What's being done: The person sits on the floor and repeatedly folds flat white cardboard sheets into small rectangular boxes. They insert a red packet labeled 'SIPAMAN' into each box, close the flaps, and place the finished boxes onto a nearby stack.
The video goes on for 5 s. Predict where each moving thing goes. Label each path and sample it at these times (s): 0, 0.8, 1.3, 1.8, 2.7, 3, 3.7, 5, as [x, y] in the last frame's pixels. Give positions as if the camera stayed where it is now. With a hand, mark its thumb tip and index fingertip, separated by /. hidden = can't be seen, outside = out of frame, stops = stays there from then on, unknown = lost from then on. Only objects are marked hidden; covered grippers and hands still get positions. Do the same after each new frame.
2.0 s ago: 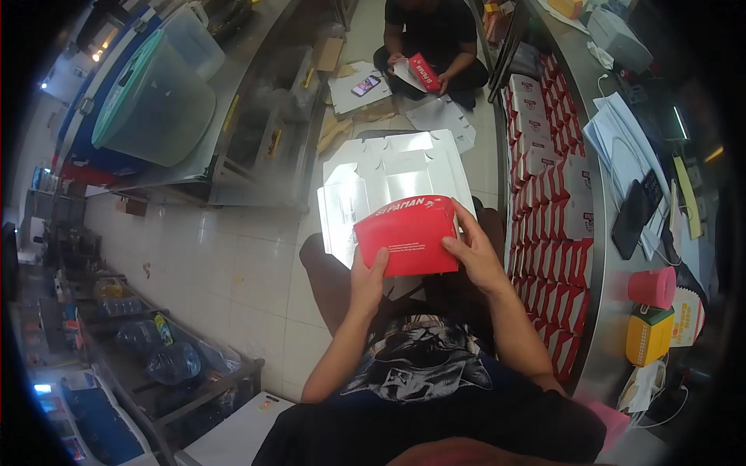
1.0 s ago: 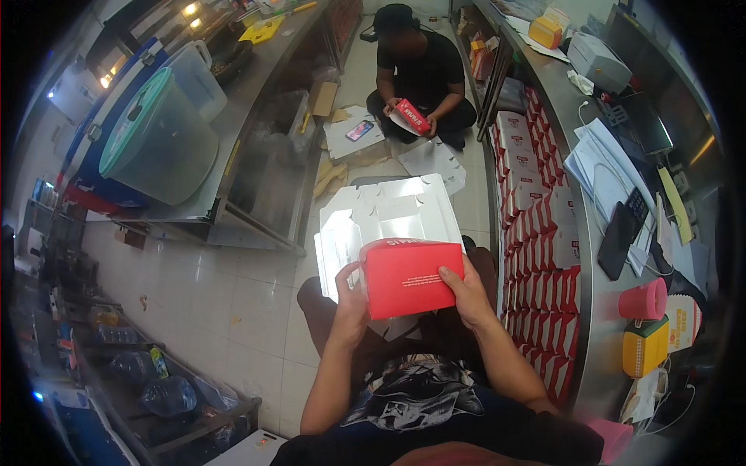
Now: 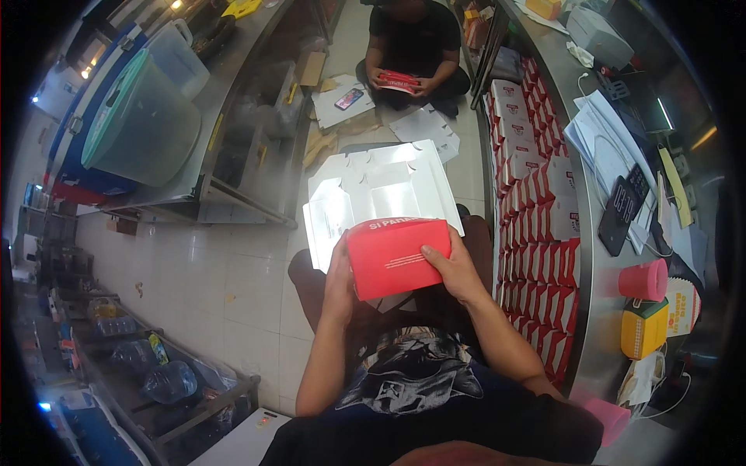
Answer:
red and white SI PAMAN cardboard box: [399, 257] [398, 269] [408, 274] [426, 267] [569, 221] [571, 221] [556, 180] [556, 180]
red and white SI PAMAN cardboard box (foldable sheet): [379, 196] [379, 196] [379, 196] [379, 196] [379, 196] [379, 196] [379, 196] [400, 218]
left hand: [346, 252]/[350, 231] [365, 266]/[365, 253] [355, 257]/[387, 269] [382, 213]/[399, 206] [562, 227]/[557, 211] [573, 240]/[562, 217] [475, 202]/[471, 185] [369, 177]/[364, 173]
right hand: [424, 246]/[432, 225] [421, 266]/[420, 239] [436, 280]/[439, 239] [460, 278]/[457, 248] [464, 278]/[496, 258] [464, 277]/[498, 258] [467, 267]/[496, 251] [476, 252]/[494, 240]

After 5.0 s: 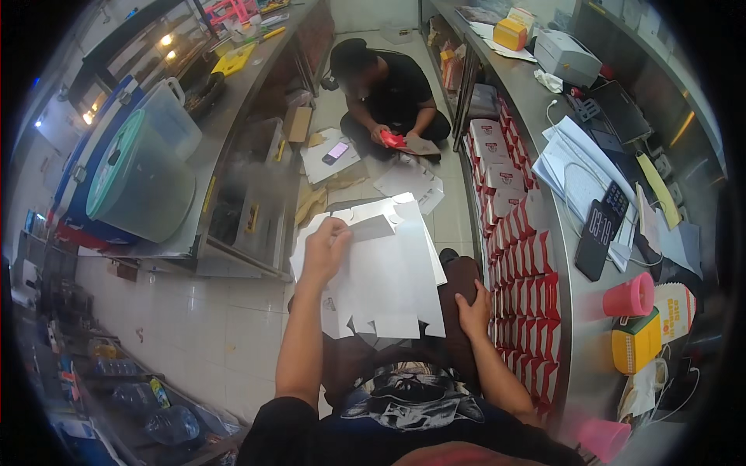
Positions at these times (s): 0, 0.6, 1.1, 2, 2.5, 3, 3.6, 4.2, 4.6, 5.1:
red and white SI PAMAN cardboard box (foldable sheet): [379, 270] [381, 242] [375, 254] [387, 154] [402, 155] [330, 321] [327, 320] [327, 296] [338, 289] [384, 290]
left hand: [348, 234]/[344, 230] [351, 261]/[334, 238] [344, 277]/[350, 256] [380, 298]/[361, 274] [369, 266]/[356, 252] [307, 313]/[311, 297] [323, 321]/[325, 299] [317, 296]/[326, 280] [347, 294]/[344, 283] [373, 335]/[360, 301]
right hand: [460, 294]/[478, 280] [444, 268]/[440, 247] [400, 304]/[391, 281] [401, 151]/[400, 156] [443, 187]/[429, 172] [385, 322]/[364, 301] [357, 329]/[350, 309] [354, 322]/[359, 310] [361, 314]/[361, 304] [402, 271]/[408, 255]

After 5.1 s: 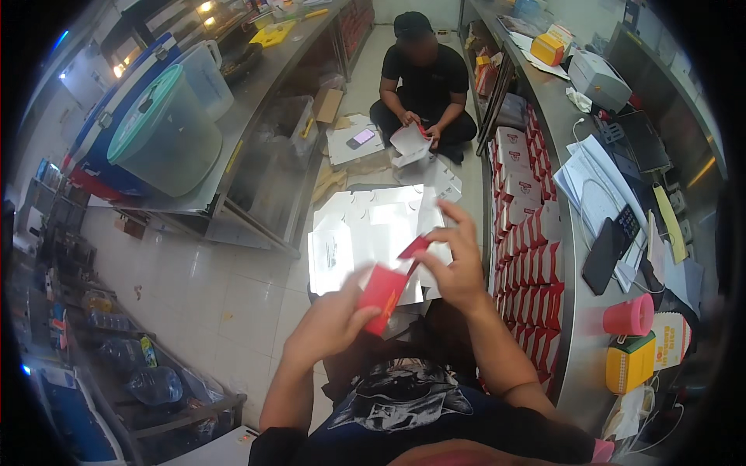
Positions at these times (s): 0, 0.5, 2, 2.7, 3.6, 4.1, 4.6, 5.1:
red and white SI PAMAN cardboard box (foldable sheet): [399, 270] [403, 249] [391, 274] [395, 298] [327, 287] [347, 279] [353, 270] [366, 278]
left hand: [381, 313]/[373, 277] [364, 300]/[362, 272] [365, 295]/[374, 261] [299, 293]/[300, 269] [302, 283]/[308, 262] [345, 280]/[347, 263] [346, 271]/[356, 258] [366, 319]/[374, 308]
right hand: [419, 254]/[427, 239] [430, 249]/[439, 226] [429, 278]/[424, 254] [439, 273]/[433, 268] [364, 334]/[364, 282] [369, 301]/[372, 273] [372, 297]/[383, 286] [396, 300]/[390, 269]

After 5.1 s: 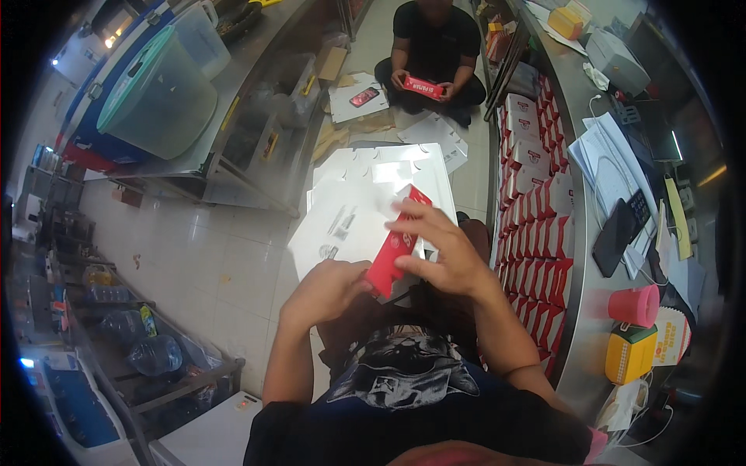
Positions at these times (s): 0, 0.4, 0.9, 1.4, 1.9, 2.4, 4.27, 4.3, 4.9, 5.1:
red and white SI PAMAN cardboard box (foldable sheet): [367, 239] [368, 235] [373, 216] [369, 204] [384, 206] [390, 217] [385, 225] [383, 224] [410, 257] [409, 257]
left hand: [366, 283]/[375, 271] [357, 274]/[371, 247] [358, 246]/[336, 224] [355, 244]/[334, 222] [365, 244]/[345, 224] [372, 249]/[349, 226] [360, 254]/[353, 236] [360, 255]/[356, 238] [374, 264]/[382, 259] [367, 262]/[384, 263]
right hand: [399, 264]/[394, 230] [370, 285]/[385, 277] [378, 262]/[387, 253] [382, 246]/[388, 220] [379, 259]/[380, 229] [380, 262]/[377, 237] [423, 243]/[454, 203] [435, 235]/[468, 201] [468, 221]/[468, 208] [467, 222]/[465, 210]

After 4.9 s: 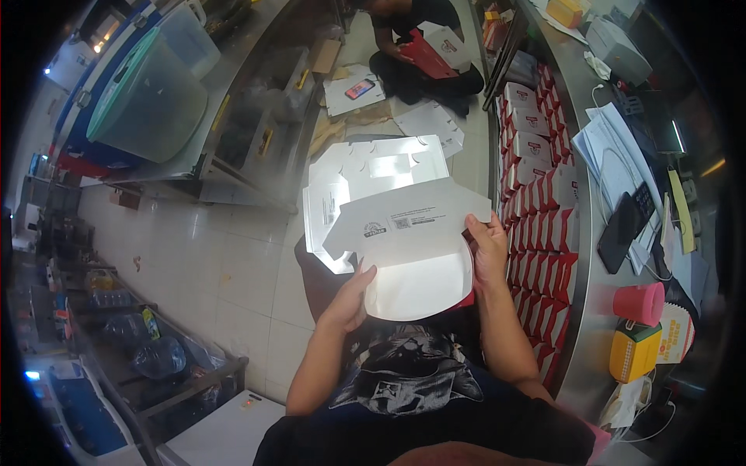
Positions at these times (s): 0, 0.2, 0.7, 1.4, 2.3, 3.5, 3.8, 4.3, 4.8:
red and white SI PAMAN cardboard box (foldable sheet): [410, 254] [409, 254] [411, 254] [394, 290] [403, 250] [393, 234] [406, 241] [404, 242] [399, 244]
left hand: [373, 263]/[382, 256] [366, 261]/[384, 260] [322, 248]/[359, 236] [366, 252]/[371, 247] [376, 272]/[367, 244] [352, 252]/[344, 233] [359, 254]/[347, 220] [347, 247]/[347, 212] [340, 238]/[345, 216]
right hand: [469, 217]/[469, 202] [468, 217]/[466, 205] [470, 219]/[469, 207] [417, 258]/[412, 256] [476, 213]/[457, 210] [442, 225]/[443, 201] [450, 221]/[436, 212] [441, 226]/[432, 216] [437, 248]/[439, 213]

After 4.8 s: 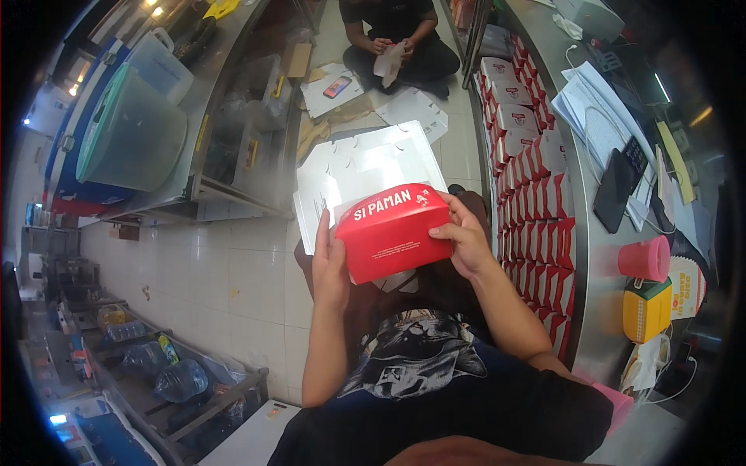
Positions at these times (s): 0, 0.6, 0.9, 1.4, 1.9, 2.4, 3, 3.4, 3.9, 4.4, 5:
red and white SI PAMAN cardboard box (foldable sheet): [393, 233] [388, 251] [390, 247] [381, 243] [392, 270] [392, 241] [398, 252] [401, 253] [400, 251] [399, 255] [435, 211]
left hand: [333, 236]/[336, 214] [347, 250]/[349, 239] [345, 249]/[348, 233] [315, 253]/[328, 235] [334, 244]/[336, 219] [384, 253]/[358, 217] [379, 262]/[376, 227] [378, 265]/[379, 237] [384, 271]/[377, 244] [382, 263]/[374, 241] [416, 235]/[403, 211]
right hand: [430, 232]/[428, 197] [412, 245]/[409, 218] [415, 239]/[414, 212] [415, 235]/[409, 226] [427, 256]/[408, 241] [413, 264]/[418, 206] [425, 247]/[415, 224] [426, 250]/[421, 205] [425, 257]/[422, 218] [419, 255]/[422, 204] [477, 215]/[470, 206]

